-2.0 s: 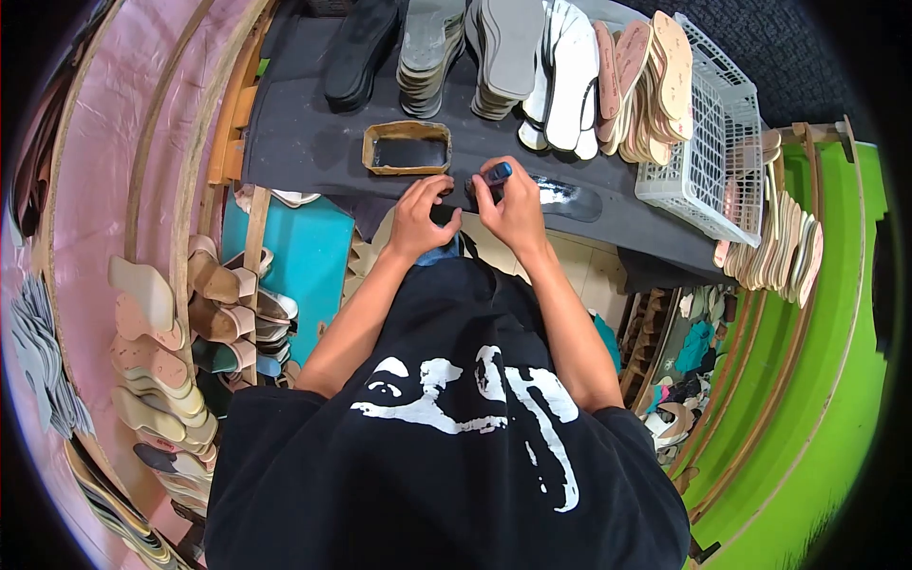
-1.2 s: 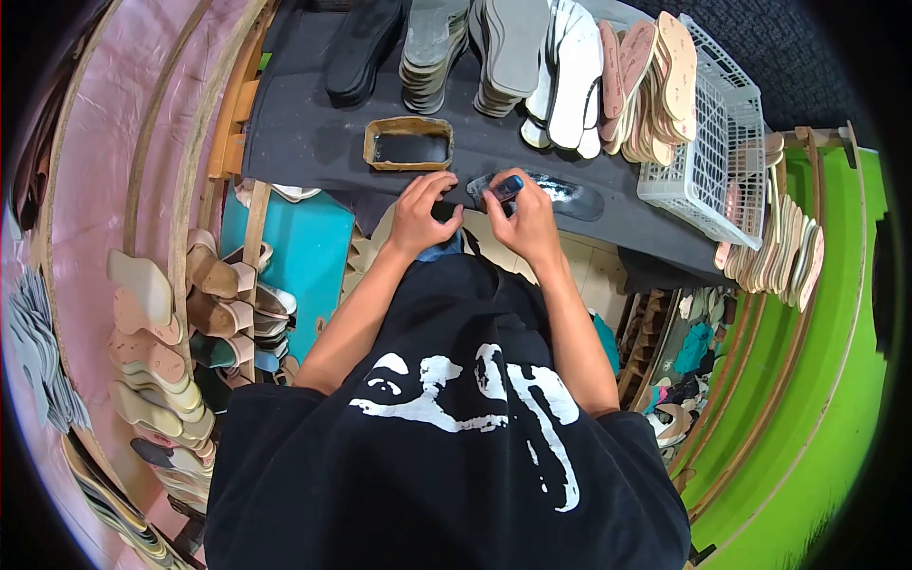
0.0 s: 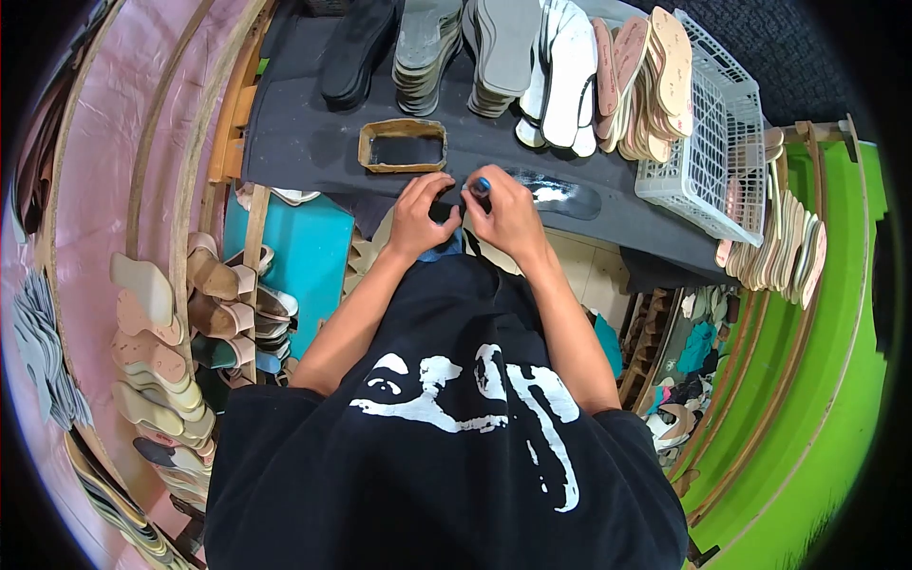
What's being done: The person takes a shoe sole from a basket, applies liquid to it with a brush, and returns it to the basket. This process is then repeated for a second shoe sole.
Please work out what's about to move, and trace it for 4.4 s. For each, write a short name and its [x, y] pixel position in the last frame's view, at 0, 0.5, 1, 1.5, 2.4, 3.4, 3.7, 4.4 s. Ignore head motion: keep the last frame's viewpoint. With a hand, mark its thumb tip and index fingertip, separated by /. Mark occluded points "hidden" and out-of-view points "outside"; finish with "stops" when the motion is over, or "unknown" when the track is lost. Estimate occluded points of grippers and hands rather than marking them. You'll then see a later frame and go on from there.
blue-handled brush: [477, 187] [501, 183] [490, 210] [593, 216] [595, 201] [634, 200] [616, 196] [630, 194]
right hand: [467, 195]/[474, 185] [484, 186]/[494, 181] [479, 206]/[485, 198] [569, 207]/[579, 206] [581, 195]/[591, 194] [622, 188]/[631, 191] [606, 189]/[615, 190] [621, 185]/[629, 187]

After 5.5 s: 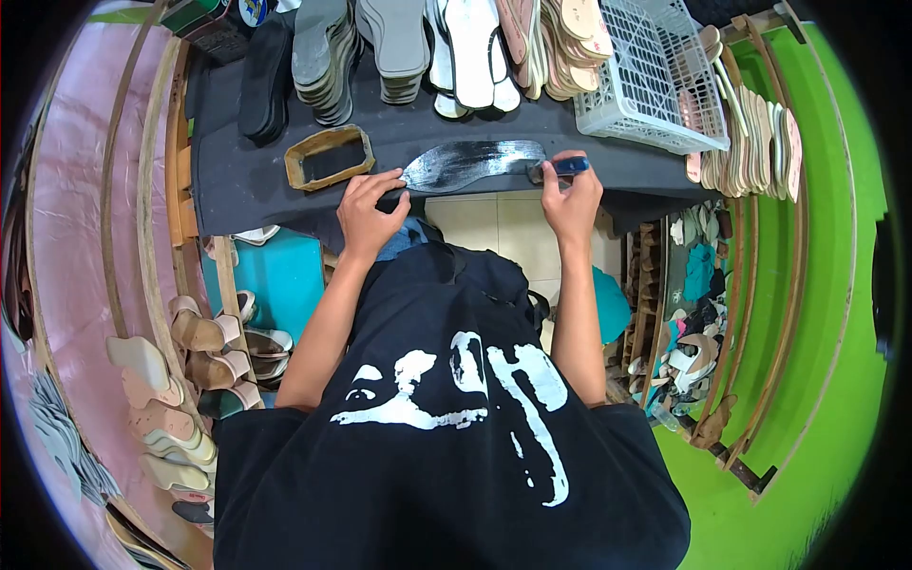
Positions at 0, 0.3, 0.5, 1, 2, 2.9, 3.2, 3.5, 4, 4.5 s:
blue-handled brush: [560, 168] [553, 172] [525, 172] [525, 172] [579, 154] [442, 170] [543, 154] [482, 167] [428, 184] [429, 157]
right hand: [550, 162]/[557, 161] [542, 165]/[549, 164] [514, 167]/[521, 167] [524, 164]/[531, 161] [561, 145]/[569, 148] [435, 167]/[441, 163] [524, 146]/[532, 148] [475, 162]/[483, 156] [428, 179]/[431, 169] [412, 163]/[420, 160]

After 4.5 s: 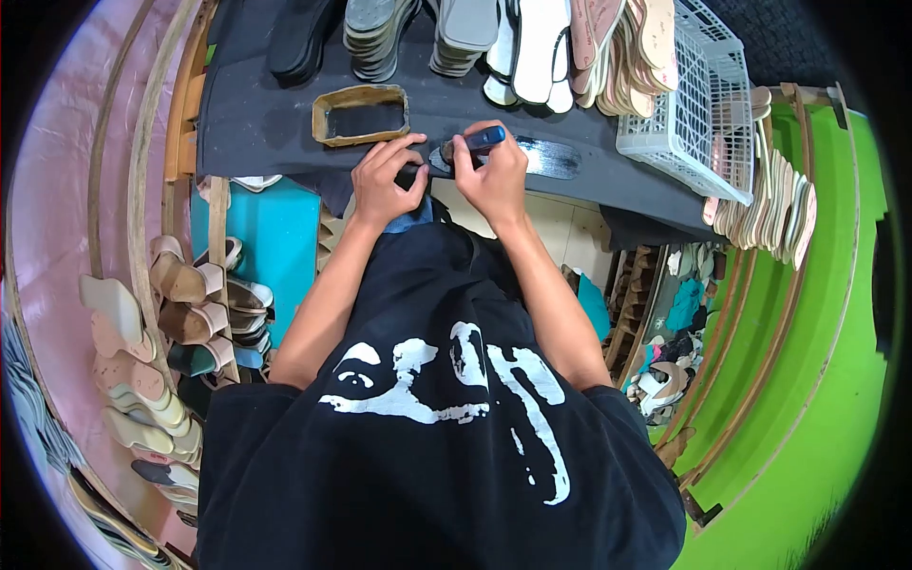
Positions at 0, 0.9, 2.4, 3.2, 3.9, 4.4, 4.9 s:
blue-handled brush: [475, 141] [469, 172] [601, 168] [585, 188] [540, 180] [561, 160] [607, 161]
right hand: [454, 142]/[464, 141] [454, 165]/[463, 160] [584, 156]/[591, 158] [574, 178]/[582, 177] [527, 167]/[535, 167] [559, 158]/[566, 145] [597, 150]/[603, 152]

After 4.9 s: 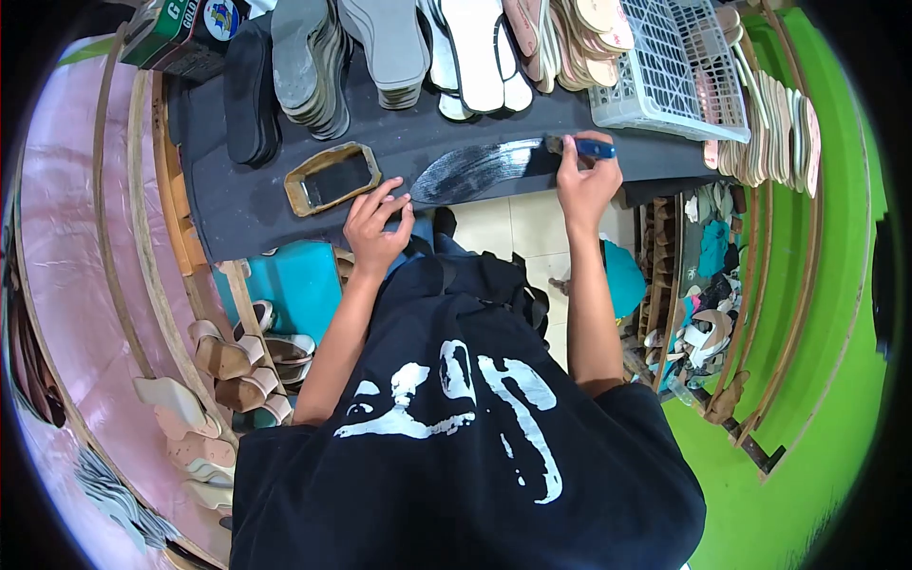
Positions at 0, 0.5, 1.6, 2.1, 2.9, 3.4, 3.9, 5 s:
blue-handled brush: [581, 147] [573, 150] [496, 192] [446, 216] [580, 164] [478, 175] [438, 184] [449, 201]
left hand: [406, 206]/[406, 199] [401, 208]/[404, 198] [393, 240]/[407, 204] stops
right hand: [568, 138]/[575, 138] [561, 137]/[568, 141] [478, 190]/[487, 187] [431, 220]/[436, 212] [567, 153]/[575, 155] [457, 176]/[469, 170] [429, 183]/[432, 174] [457, 198]/[445, 185]

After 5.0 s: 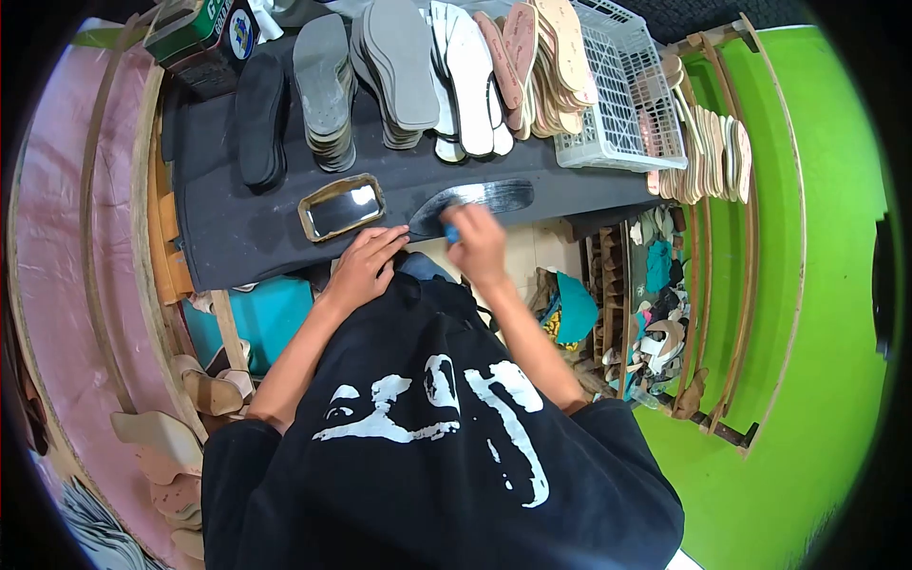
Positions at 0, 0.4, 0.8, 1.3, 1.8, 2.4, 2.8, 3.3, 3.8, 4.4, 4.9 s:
black shoe sole: [470, 199] [470, 205] [469, 204] [468, 203] [470, 201] [470, 204] [469, 203] [465, 204] [465, 204] [486, 204] [492, 202]
blue-handled brush: [450, 231] [551, 200] [514, 204] [503, 211] [467, 233] [471, 231] [466, 237] [399, 188] [379, 176] stops
left hand: [388, 265]/[405, 238] [387, 265]/[406, 239] [387, 265]/[406, 239] [388, 266]/[406, 239] [387, 265]/[405, 239] [389, 265]/[406, 240] [390, 265]/[405, 241] [346, 242]/[330, 212] [337, 230]/[312, 201] [444, 241]/[422, 203] [451, 241]/[423, 205]
right hand: [456, 228]/[448, 217] [533, 201]/[536, 191] [499, 202]/[507, 201] [495, 205]/[502, 203] [461, 223]/[465, 216] [460, 226]/[469, 222] [459, 234]/[459, 226] [381, 188]/[417, 157] [364, 183]/[388, 161] [522, 184]/[519, 165] [535, 211]/[527, 176]

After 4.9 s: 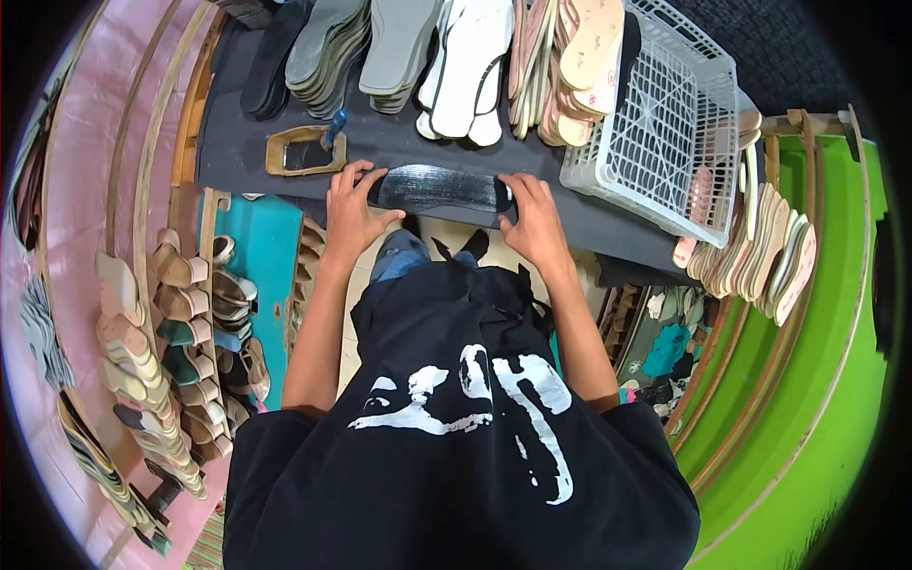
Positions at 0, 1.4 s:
black shoe sole: [440, 190] [673, 100]
left hand: [400, 218]/[383, 172] [635, 22]/outside
right hand: [504, 220]/[505, 178] [693, 224]/[682, 198]

